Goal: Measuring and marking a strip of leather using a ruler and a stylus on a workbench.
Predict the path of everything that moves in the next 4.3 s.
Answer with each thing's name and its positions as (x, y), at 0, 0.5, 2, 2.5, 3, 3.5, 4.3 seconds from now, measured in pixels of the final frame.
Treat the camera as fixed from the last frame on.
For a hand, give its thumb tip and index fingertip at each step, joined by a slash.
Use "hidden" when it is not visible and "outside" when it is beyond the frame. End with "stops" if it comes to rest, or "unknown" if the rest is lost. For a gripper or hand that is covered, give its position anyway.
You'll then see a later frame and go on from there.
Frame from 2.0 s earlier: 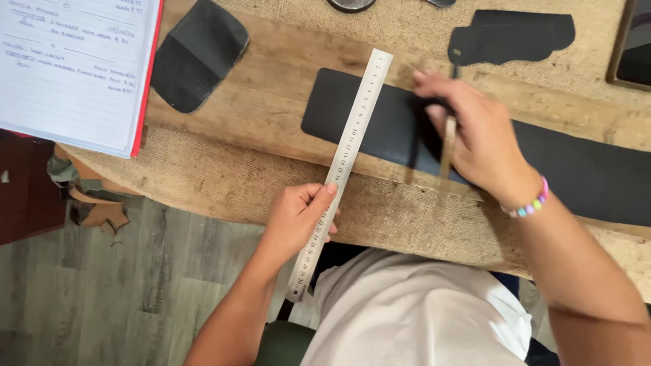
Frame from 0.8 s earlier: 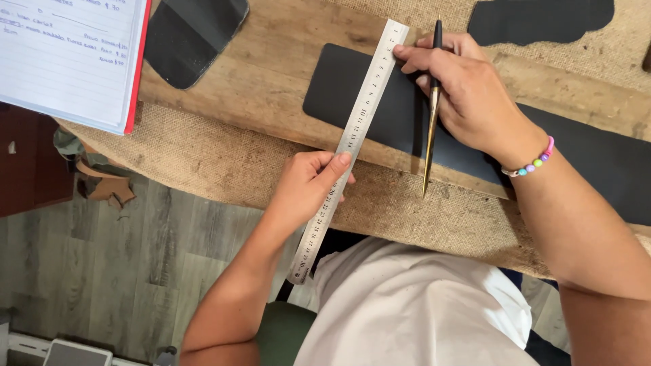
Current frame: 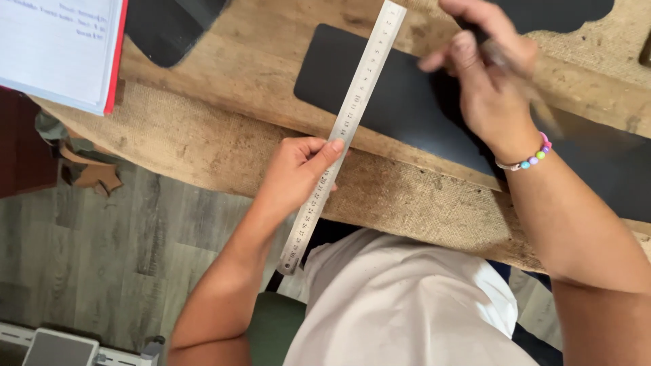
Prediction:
black and gold stylus: (514, 73) (422, 130) (373, 182) (589, 4) (523, 28) (511, 35) (497, 63)
left hand: (342, 143)/(340, 166) (335, 148)/(296, 178) (336, 148)/(370, 74) stops
right hand: (454, 33)/(445, 6) (396, 88)/(380, 68) (351, 146)/(345, 138) (458, 10)/(444, 20) (406, 36)/(401, 42) (395, 42)/(394, 46) (385, 67)/(384, 64)

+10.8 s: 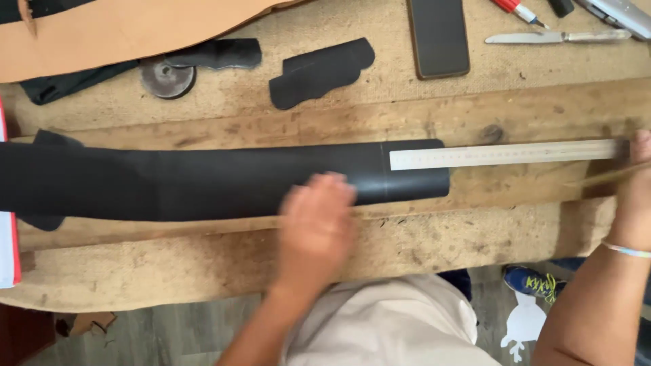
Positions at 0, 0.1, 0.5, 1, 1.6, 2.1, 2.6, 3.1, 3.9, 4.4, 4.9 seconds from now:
steel ruler: (519, 154) (518, 153) (515, 150) (532, 171) (552, 255) (505, 255) (513, 230) (514, 225) (510, 221) (505, 225) (498, 232)
black and gold stylus: (623, 172) (612, 172) (541, 171) (564, 194) (562, 306) (511, 278) (510, 251) (512, 246) (512, 245) (512, 255) (504, 274)
long black leather strip: (209, 184) (204, 185) (204, 185) (204, 185) (224, 164) (301, 141) stops
left hand: (347, 214)/(342, 188) (402, 219)/(393, 191) (432, 215)/(418, 184) (377, 203)/(376, 174) (416, 154)/(403, 123) (475, 165)/(492, 155) (480, 167)/(500, 149) (474, 179)/(502, 149) (469, 180)/(502, 153) (448, 208)/(499, 169) (444, 212)/(498, 174)

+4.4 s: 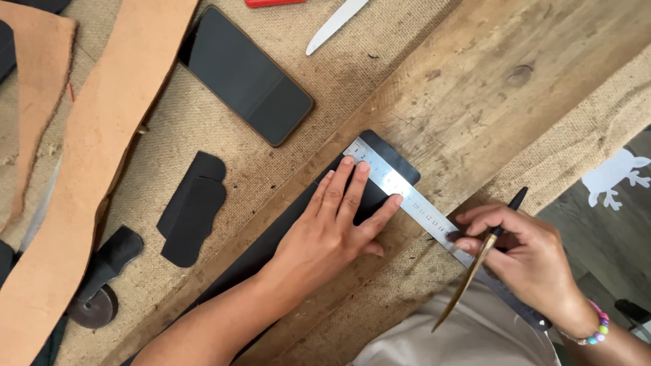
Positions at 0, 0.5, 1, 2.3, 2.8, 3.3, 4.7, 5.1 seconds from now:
steel ruler: (452, 236) (454, 237) (464, 237) (400, 207) (403, 195) (384, 211) (426, 284) (426, 285)
black and gold stylus: (480, 258) (491, 268) (508, 285) (413, 219) (416, 221) (391, 238) (436, 304) (431, 307)
long black leather strip: (224, 285) (224, 285) (191, 329) outside outside outside (199, 323) (199, 323)
left hand: (388, 248)/(400, 196) (388, 253)/(403, 200) (355, 225)/(344, 185) (269, 305)/(234, 298) (370, 276)/(379, 244) (347, 295)/(349, 249) (362, 269)/(364, 228) (361, 274)/(365, 229)
right hand: (456, 247)/(470, 238) (469, 258)/(481, 252) (489, 265)/(484, 244) (393, 221)/(413, 201) (394, 214)/(412, 190) (373, 233)/(386, 200) (425, 302)/(421, 271) (427, 298)/(420, 267)

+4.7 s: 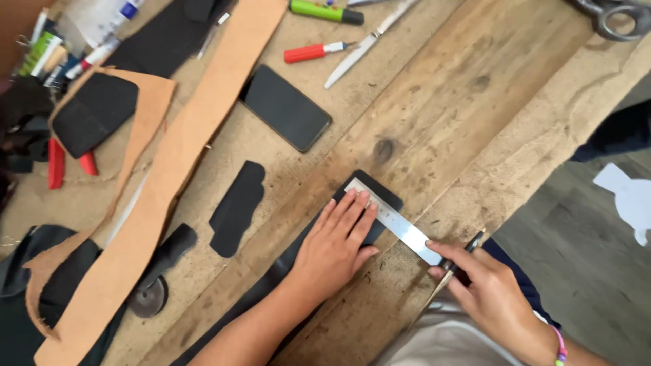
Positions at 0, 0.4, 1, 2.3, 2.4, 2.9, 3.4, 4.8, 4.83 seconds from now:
steel ruler: (435, 256) (435, 256) (433, 252) (439, 256) (438, 256) (439, 257) (438, 258) (413, 239) (414, 239)
black and gold stylus: (448, 277) (443, 279) (444, 277) (452, 280) (452, 279) (454, 282) (453, 283) (425, 143) (425, 143)
left hand: (378, 249)/(375, 206) (377, 256)/(377, 209) (377, 269)/(382, 216) (376, 285)/(389, 224) stops
right hand: (438, 278)/(430, 246) (439, 272)/(429, 243) (438, 270)/(430, 241) (441, 284)/(438, 242) (442, 284)/(439, 242) (451, 288)/(442, 244) (447, 290)/(442, 246) (373, 169)/(382, 178) (372, 170)/(381, 178)

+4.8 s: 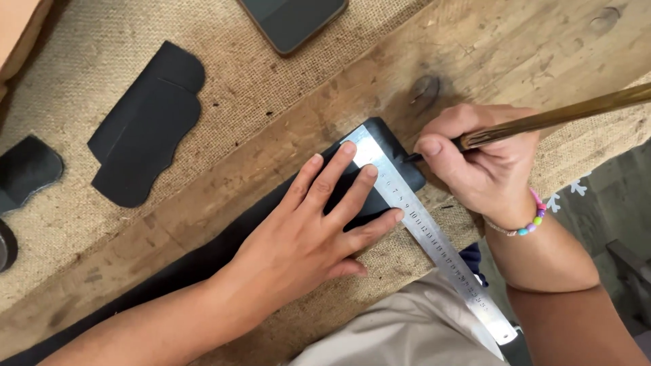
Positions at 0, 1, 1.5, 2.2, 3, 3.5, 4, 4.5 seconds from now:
steel ruler: (431, 238) (430, 239) (431, 239) (439, 251) (437, 244) (438, 245) (444, 257) (442, 247)
black and gold stylus: (544, 120) (528, 150) (532, 149) (559, 93) (535, 119) (532, 165) (553, 80) (566, 164)
right hand: (421, 136)/(424, 148) (406, 143)/(418, 160) (400, 145)/(418, 163) (444, 108)/(448, 110) (421, 140)/(401, 128) (393, 167)/(389, 139) (466, 105)/(429, 115) (450, 172)/(455, 182)

